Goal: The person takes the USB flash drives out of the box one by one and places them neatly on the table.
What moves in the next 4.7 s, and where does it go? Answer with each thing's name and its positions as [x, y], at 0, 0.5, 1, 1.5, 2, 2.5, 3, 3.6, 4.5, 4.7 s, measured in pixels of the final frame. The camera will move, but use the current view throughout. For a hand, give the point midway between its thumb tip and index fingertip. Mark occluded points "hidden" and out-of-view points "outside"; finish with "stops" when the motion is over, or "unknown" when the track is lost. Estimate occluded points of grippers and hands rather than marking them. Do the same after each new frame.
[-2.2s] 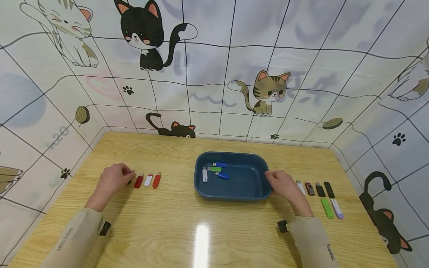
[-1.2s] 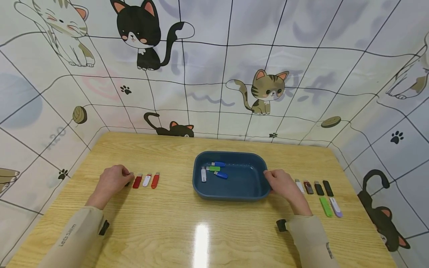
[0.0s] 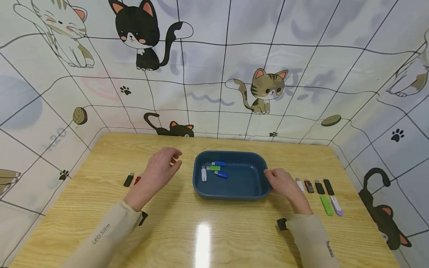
white USB flash drive: [204, 174] [204, 174] hidden hidden hidden hidden hidden hidden hidden [218, 172]
left hand: [183, 159] [214, 164] [216, 174] [217, 179] [217, 185] [218, 177] [217, 175] stops

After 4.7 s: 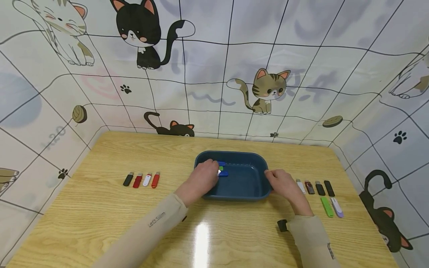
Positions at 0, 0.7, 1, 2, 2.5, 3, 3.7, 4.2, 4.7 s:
white USB flash drive: [219, 172] [201, 165] [186, 161] [136, 165] [123, 169] [122, 173] [122, 175] [121, 176] [119, 177]
left hand: [218, 172] [206, 165] [191, 162] [140, 165] [126, 170] [125, 174] [123, 171] [153, 154] [201, 157]

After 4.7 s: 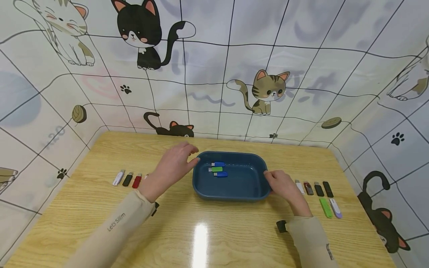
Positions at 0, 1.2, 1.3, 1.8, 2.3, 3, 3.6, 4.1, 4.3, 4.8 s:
blue USB flash drive: [221, 174] hidden hidden hidden hidden hidden [222, 175] [221, 168] [219, 167] [206, 164]
left hand: [201, 157] [223, 180] [224, 180] [225, 181] [222, 179] [222, 178] [222, 177] [222, 171] [221, 169] [211, 167]

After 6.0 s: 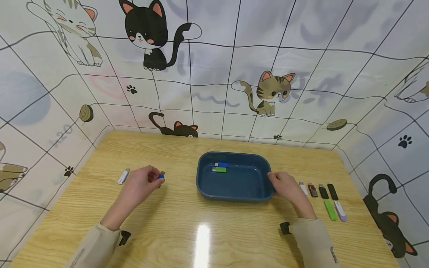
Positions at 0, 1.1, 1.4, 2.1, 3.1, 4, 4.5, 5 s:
blue USB flash drive: [161, 176] [155, 194] stops
left hand: [164, 179] [158, 195] [158, 190] [200, 166] [225, 168] [227, 173] [225, 175] [222, 171]

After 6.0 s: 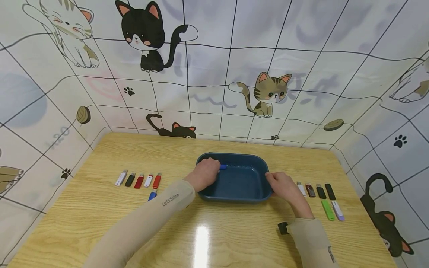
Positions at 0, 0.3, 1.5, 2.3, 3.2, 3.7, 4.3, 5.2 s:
green USB flash drive: hidden [220, 170] [201, 165] [163, 168] [144, 185] [142, 192] [142, 195] [141, 199]
left hand: [220, 171] [219, 171] [204, 167] [167, 170] [147, 188] [145, 195] stops

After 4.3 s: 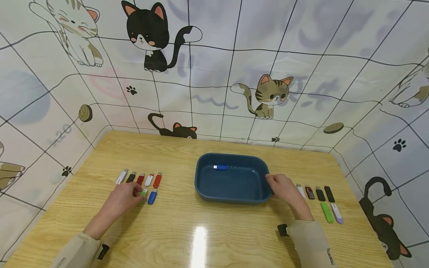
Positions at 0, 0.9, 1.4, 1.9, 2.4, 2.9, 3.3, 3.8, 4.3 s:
left hand: [145, 197] [144, 195] [166, 176] [215, 164] [231, 167] [232, 171] [231, 171] [230, 172] [226, 166]

